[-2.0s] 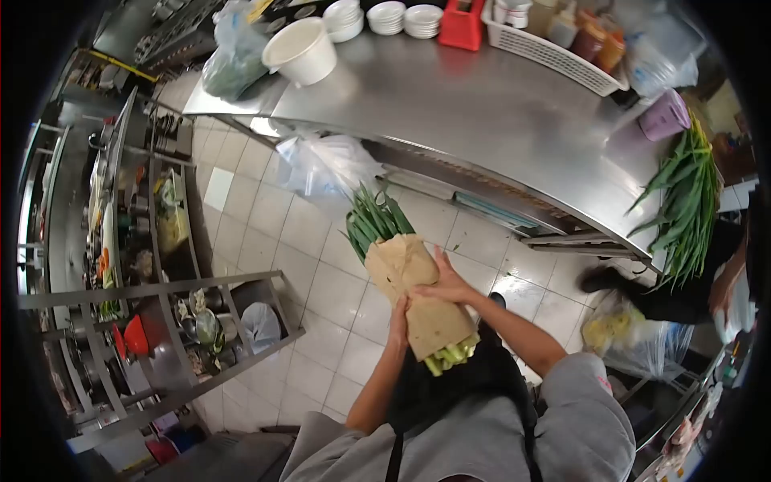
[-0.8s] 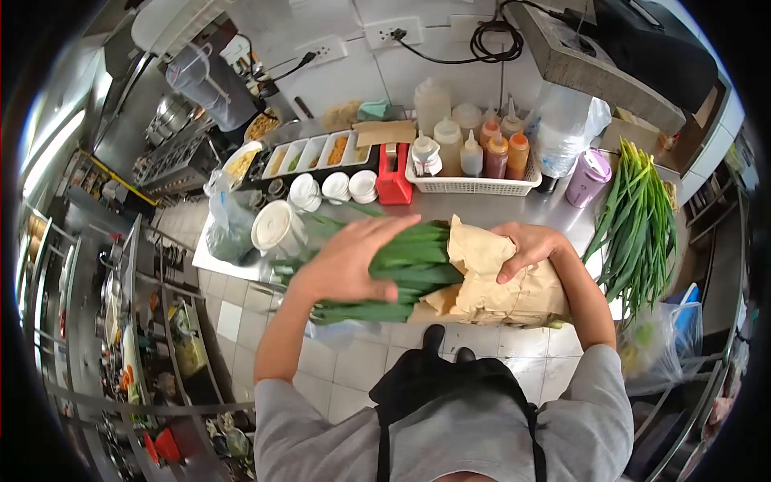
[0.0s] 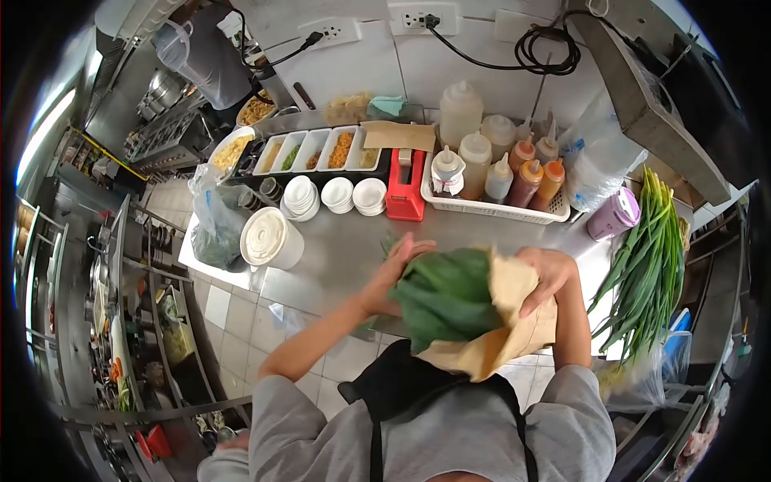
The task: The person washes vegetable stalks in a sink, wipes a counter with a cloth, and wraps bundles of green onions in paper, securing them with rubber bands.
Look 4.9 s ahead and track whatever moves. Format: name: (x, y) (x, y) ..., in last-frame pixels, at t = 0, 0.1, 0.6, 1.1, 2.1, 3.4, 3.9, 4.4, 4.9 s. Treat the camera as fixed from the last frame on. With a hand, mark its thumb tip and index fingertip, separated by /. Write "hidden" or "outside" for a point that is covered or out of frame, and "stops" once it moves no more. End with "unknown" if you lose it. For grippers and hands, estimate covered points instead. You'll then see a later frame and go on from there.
paper-wrapped bundle of green onions: (479, 311) (489, 293) (510, 248) (491, 283) hidden hidden (469, 371) (561, 448) (578, 427)
clear plastic bag: hidden hidden hidden hidden hidden (511, 264) (552, 341) stops
left hand: (431, 289)/(434, 236) (461, 302)/(449, 232) (478, 230)/(468, 210) (495, 325)/(489, 300) unknown
right hand: (524, 317)/(499, 289) (540, 285)/(515, 251) (531, 228)/(524, 206) (504, 250)/(487, 235) (667, 127)/(664, 121) (509, 208)/(524, 186) (482, 422)/(475, 358) (551, 469)/(556, 432) (575, 453)/(577, 432)

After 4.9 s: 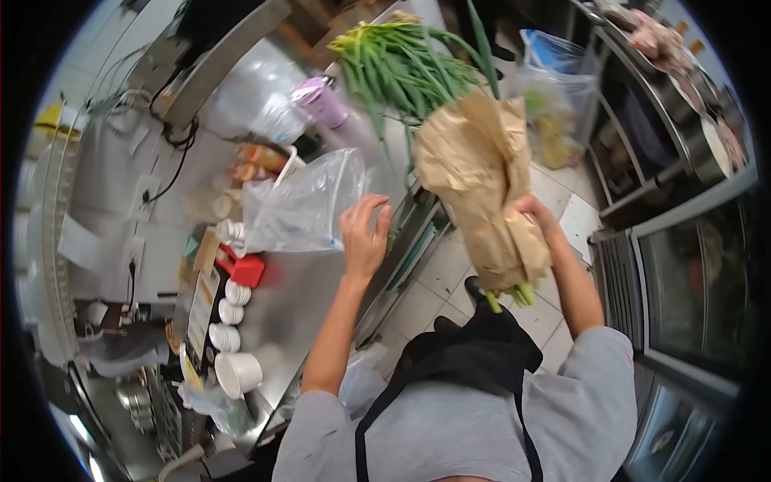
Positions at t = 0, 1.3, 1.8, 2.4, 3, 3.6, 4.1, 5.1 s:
paper-wrapped bundle of green onions: (484, 193) (322, 222) (312, 252) (288, 241) (294, 225) (283, 231) (281, 247) (283, 215)
clear plastic bag: (306, 205) (204, 299) (267, 333) (244, 300) (239, 314) (260, 317) (231, 326) (264, 60)
left hand: (392, 210)/(386, 195) (229, 246)/(224, 219) (262, 264)/(259, 262) (256, 243)/(260, 233) (207, 298)/(220, 299) (251, 294)/(243, 290) (223, 330)/(214, 316) (198, 120)/(208, 113)
right hand: (518, 203)/(500, 194) (349, 223)/(328, 179) (343, 242)/(292, 241) (331, 234)/(299, 218) (310, 203)/(291, 201) (304, 199)/(279, 202) (301, 215)/(282, 214) (283, 56)/(281, 56)

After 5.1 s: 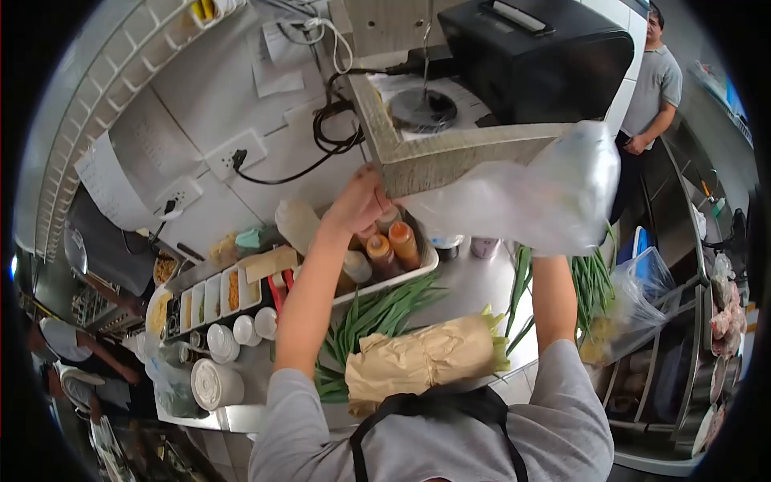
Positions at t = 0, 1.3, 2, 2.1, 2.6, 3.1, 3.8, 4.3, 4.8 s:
paper-wrapped bundle of green onions: (404, 355) (404, 355) (379, 359) (382, 360) (393, 394) (458, 443) (582, 446) (540, 419) (475, 450)
left hand: (396, 173)/(413, 173) (410, 177)/(407, 166) (362, 455)/(345, 438) (363, 436)/(339, 415) (356, 387)/(359, 366) (376, 427)/(432, 376) (557, 414)/(572, 402) (536, 391)/(536, 399) (460, 431)/(469, 439)
right hand: (515, 172)/(508, 163) (480, 178)/(484, 153) (420, 370)/(396, 321) (422, 366)/(397, 326) (427, 410)/(411, 382) (490, 453)/(489, 422) (605, 456)/(638, 411) (558, 416)/(564, 404) (489, 440)/(491, 439)

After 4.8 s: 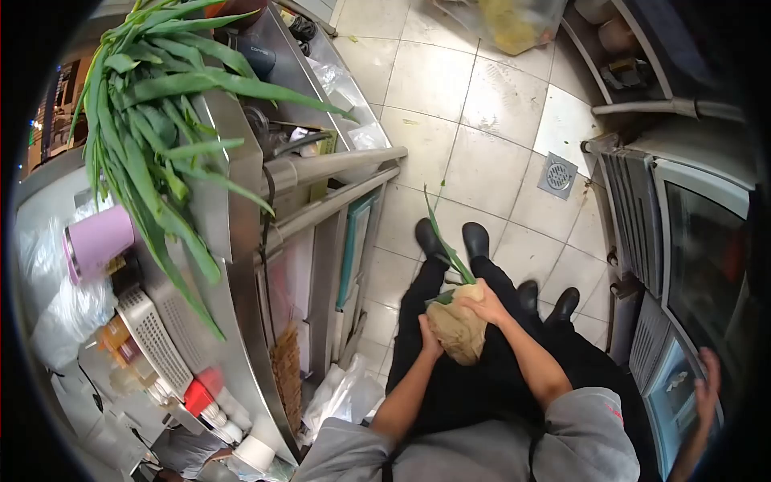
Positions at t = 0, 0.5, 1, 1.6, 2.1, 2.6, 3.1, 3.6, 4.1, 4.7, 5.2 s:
paper-wrapped bundle of green onions: (458, 319) (439, 308) hidden hidden (403, 329) (429, 343) (429, 343) (429, 343) (429, 343) (431, 358) outside
green rubber band: hidden hidden hidden hidden hidden (452, 355) (446, 296) hidden hidden hidden hidden
left hand: (423, 306)/(445, 300) (413, 304)/(414, 302) (407, 297)/(403, 292) (409, 298)/(405, 293) (399, 335)/(403, 325) (411, 346)/(413, 341) (416, 300)/(432, 299) (437, 291)/(449, 315) (441, 303)/(446, 325) (436, 303)/(460, 309) (225, 444)/(259, 410)
right hand: (462, 294)/(472, 280) (346, 107)/(346, 102) (289, 140)/(292, 122) (357, 83)/(360, 75) (445, 153)/(440, 152) (480, 348)/(479, 346) (463, 275)/(463, 282) (456, 297)/(457, 299) (477, 296)/(478, 286) (467, 367)/(457, 319) outside/(206, 466)

